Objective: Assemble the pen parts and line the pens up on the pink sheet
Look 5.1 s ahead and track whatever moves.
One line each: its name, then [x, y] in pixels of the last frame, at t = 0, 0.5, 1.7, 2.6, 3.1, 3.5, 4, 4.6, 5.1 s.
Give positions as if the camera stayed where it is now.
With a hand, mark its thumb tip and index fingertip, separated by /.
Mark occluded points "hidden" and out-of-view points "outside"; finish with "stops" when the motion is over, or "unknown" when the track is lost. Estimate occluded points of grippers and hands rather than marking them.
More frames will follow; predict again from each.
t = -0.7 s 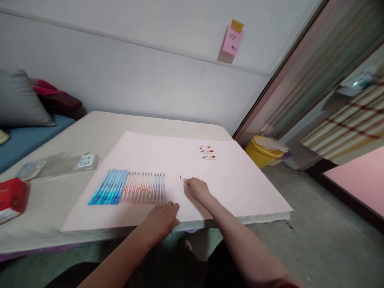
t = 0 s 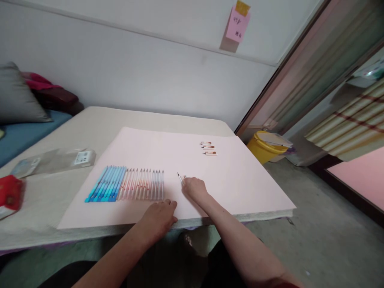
thin pen refill with dark tip: [181, 178] [179, 180] [165, 185] [167, 186] [168, 187] [169, 188] [161, 184] stops
cream white pen barrel half: hidden [174, 179] [147, 176] [156, 180] [162, 183] [163, 186] [156, 180] [151, 179] [155, 179]
orange and brown pen barrel half: hidden hidden [185, 178] [185, 178] [185, 178] [185, 178] [186, 180] [172, 186] [171, 187]
left hand: [174, 216]/[175, 210] [175, 194]/[174, 189] [146, 175]/[146, 175] [157, 176]/[154, 180] [164, 181]/[165, 183] [164, 182]/[165, 185] [156, 178]/[155, 181] [151, 175]/[149, 178] [155, 176]/[154, 180]
right hand: [187, 184]/[186, 185] [181, 186]/[182, 189] [175, 194]/[173, 196] [175, 189]/[174, 194] [173, 187]/[175, 190] [170, 189]/[174, 190] [189, 182]/[193, 182] [178, 189]/[178, 193] [177, 189]/[177, 193]

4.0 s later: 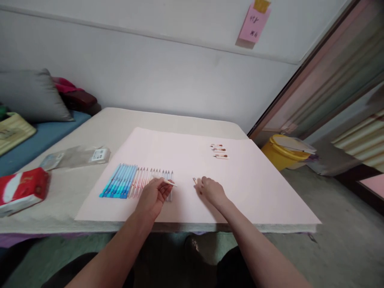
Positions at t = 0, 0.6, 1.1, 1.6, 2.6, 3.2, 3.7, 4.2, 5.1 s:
orange and brown pen barrel half: [196, 182] [182, 188] [181, 188] [180, 188] [178, 190] [175, 190] stops
left hand: [166, 179]/[165, 181] [162, 175]/[159, 178] [165, 176]/[165, 180] [170, 177]/[171, 182] [170, 177]/[168, 181] [168, 177]/[165, 176] [167, 175]/[164, 172] [166, 174]/[160, 170] [167, 175]/[160, 169]
right hand: [199, 184]/[202, 185] [188, 191]/[188, 195] [187, 191]/[186, 195] [187, 191]/[185, 196] [182, 192]/[181, 197] [181, 194]/[180, 200] stops

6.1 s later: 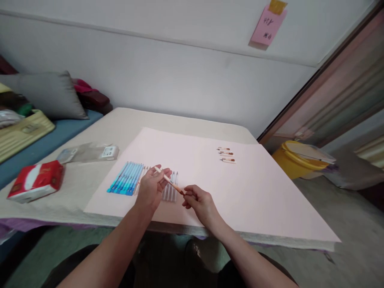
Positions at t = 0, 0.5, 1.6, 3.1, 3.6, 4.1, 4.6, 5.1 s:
cream white pen barrel half: [161, 173] [163, 173] [182, 181] [180, 179] stops
orange and brown pen barrel half: [178, 189] [179, 190] [185, 199] [180, 196] stops
left hand: [164, 171]/[161, 166] [167, 172]/[165, 168] [164, 172]/[158, 169] [157, 168]/[157, 168] [182, 189]/[183, 190] [214, 242]/[223, 224] [212, 235]/[216, 224] [212, 236]/[216, 224]
right hand: [186, 197]/[184, 192] [186, 196]/[186, 192] [185, 196]/[186, 190] [182, 192]/[180, 186] [190, 197]/[189, 194] outside/[194, 286] [184, 269]/[182, 273] [183, 269]/[181, 269]

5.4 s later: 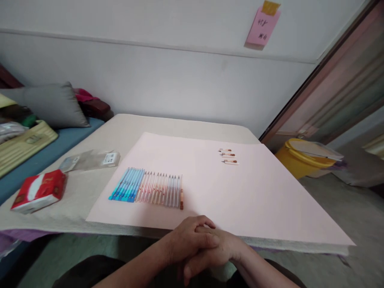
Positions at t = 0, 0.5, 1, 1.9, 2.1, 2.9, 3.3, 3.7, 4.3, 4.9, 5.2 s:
left hand: [216, 244]/[219, 231] [215, 245]/[219, 231] [215, 245]/[218, 230] [215, 243]/[217, 229] [215, 242]/[216, 229] [214, 239]/[215, 228] [211, 231]/[211, 227] [209, 228]/[208, 225] [209, 223]/[205, 213] [210, 241]/[209, 213] [206, 236]/[206, 211]
right hand: [186, 279]/[184, 279] [186, 281]/[184, 276] [186, 279]/[182, 276] [186, 279]/[181, 272] [186, 277]/[182, 271] [186, 274]/[182, 269] [183, 269]/[180, 266] [181, 267]/[174, 260] unknown

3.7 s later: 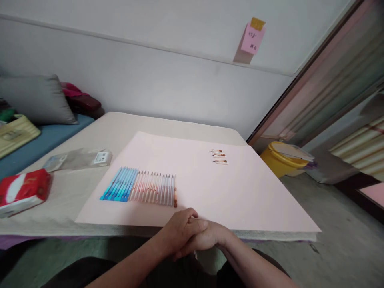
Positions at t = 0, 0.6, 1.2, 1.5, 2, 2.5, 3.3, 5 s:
left hand: [203, 222]/[201, 220] [202, 218]/[198, 209] [203, 234]/[202, 208] [200, 230]/[200, 207] [200, 229]/[198, 204] [199, 229]/[197, 205] unknown

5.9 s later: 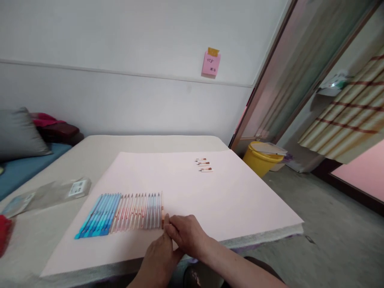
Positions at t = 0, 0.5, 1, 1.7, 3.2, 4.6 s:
left hand: [183, 244]/[180, 233] [183, 244]/[178, 238] [183, 244]/[177, 239] [183, 243]/[178, 238] [181, 244]/[177, 239] [181, 247]/[175, 239]

